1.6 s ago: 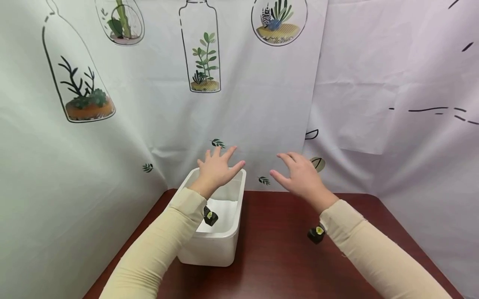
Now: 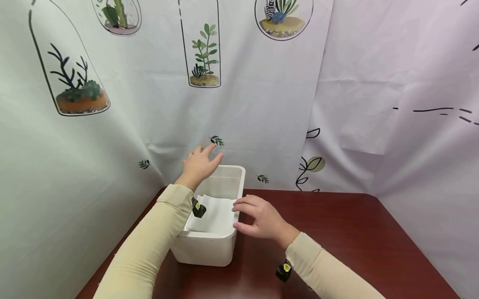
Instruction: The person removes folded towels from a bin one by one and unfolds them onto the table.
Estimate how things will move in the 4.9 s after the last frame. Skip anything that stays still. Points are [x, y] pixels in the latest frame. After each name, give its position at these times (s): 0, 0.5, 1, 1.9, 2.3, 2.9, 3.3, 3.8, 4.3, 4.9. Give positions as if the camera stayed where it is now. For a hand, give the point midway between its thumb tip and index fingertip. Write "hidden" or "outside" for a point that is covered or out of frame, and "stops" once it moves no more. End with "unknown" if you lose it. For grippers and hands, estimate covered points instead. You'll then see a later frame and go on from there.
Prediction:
left hand: [215, 149] [213, 152] [217, 160] [209, 182] [208, 191] [208, 210] [205, 209] unknown
right hand: [229, 220] [228, 232] stops

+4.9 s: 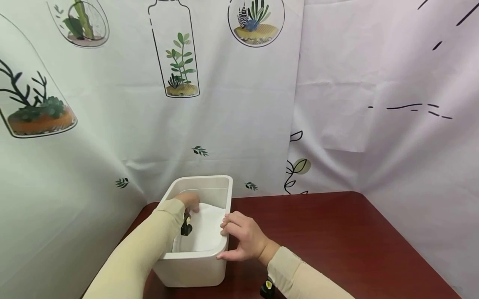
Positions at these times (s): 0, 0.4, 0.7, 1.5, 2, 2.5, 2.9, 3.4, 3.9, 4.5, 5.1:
white towel: [202, 228] [202, 223] [202, 218] [198, 204] [196, 199] [196, 194] [194, 190] [192, 187] [197, 187] [199, 189] [211, 179]
left hand: [190, 213] [191, 206] [191, 199] [184, 184] [182, 176] [181, 170] [179, 166] [179, 161] [185, 162] [187, 159] [196, 150]
right hand: [215, 248] [216, 249] [216, 249] [215, 248] [215, 249] [216, 249] [213, 233] [220, 186] [219, 167] [221, 168] [233, 155]

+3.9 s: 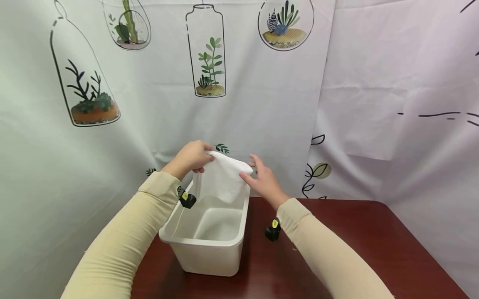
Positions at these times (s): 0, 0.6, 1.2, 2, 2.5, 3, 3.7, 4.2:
white towel: [224, 177] [226, 177] [236, 169] [261, 171] [274, 184] [283, 205] [294, 232] [298, 251]
left hand: [210, 157] [212, 155] [221, 146] [243, 151] [254, 164] [264, 185] [273, 212] [277, 229]
right hand: [240, 164] [242, 166] [254, 153] [278, 153] [293, 165] [306, 184] [316, 212] [320, 231]

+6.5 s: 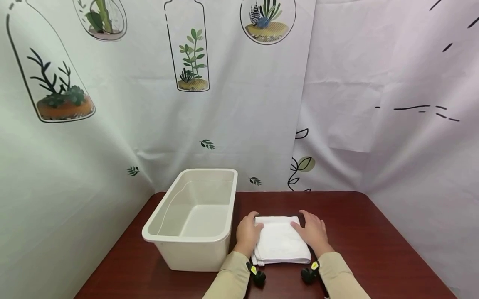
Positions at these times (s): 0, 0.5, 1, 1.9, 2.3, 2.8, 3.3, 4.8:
white towel: [281, 240] [279, 240] [279, 240] [279, 239] [280, 239] [280, 239] [278, 239] [299, 238]
left hand: [257, 221] [254, 220] [246, 229] [244, 235] [245, 235] [247, 235] [257, 236] [262, 239]
right hand: [294, 220] [297, 220] [282, 226] [257, 251] [261, 248] [268, 245] [290, 232] [349, 241]

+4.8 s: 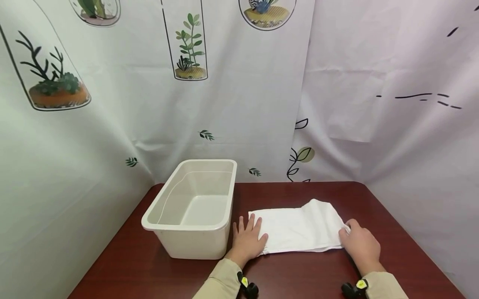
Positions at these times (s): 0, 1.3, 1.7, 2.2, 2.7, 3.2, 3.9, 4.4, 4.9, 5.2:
white towel: [298, 228] [304, 228] [304, 228] [304, 228] [304, 228] [306, 230] [312, 234] [315, 238] stops
left hand: [261, 229] [269, 224] [276, 227] [272, 226] [268, 225] [274, 238] [273, 251] [273, 254] [275, 254] [272, 250]
right hand: [347, 231] [322, 224] [285, 224] [318, 222] [335, 224] [343, 233] [361, 253] [369, 257] [369, 248] [369, 247]

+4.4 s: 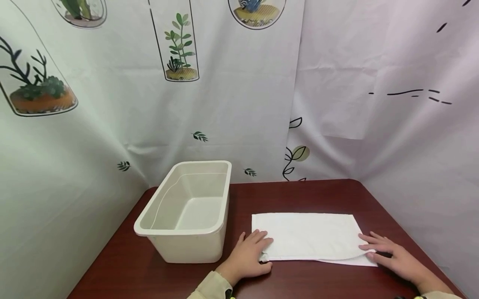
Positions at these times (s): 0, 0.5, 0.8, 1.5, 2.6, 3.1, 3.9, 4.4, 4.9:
white towel: [311, 238] [312, 239] [312, 239] [313, 242] [316, 243] [313, 234] [311, 228] stops
left hand: [269, 255] [272, 255] [268, 251] [270, 249] [265, 223] [261, 204] [260, 191] [261, 189] [261, 198]
right hand: [365, 255] [365, 246] [365, 245] [367, 245] [367, 216] [360, 198] [357, 183] [357, 183] [351, 193]

